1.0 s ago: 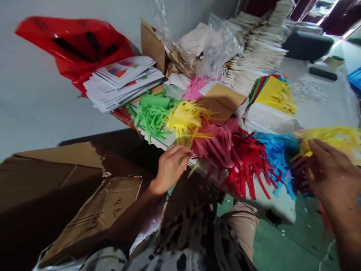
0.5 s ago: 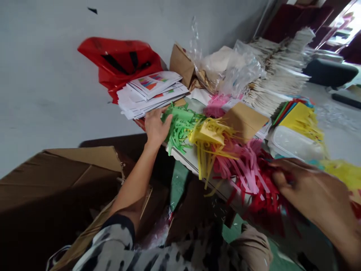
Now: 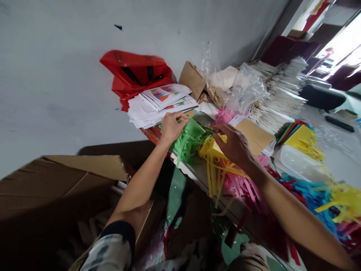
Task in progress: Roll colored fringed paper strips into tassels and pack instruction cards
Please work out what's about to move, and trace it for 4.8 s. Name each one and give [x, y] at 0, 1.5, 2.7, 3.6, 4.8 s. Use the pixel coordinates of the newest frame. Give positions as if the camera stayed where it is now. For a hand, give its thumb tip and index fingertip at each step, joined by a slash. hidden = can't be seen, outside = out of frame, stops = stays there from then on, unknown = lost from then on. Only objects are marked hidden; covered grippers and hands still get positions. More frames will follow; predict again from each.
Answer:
green fringed paper sheet: [189, 135] outside outside outside outside
left hand: [186, 120]/[187, 119] outside outside outside outside

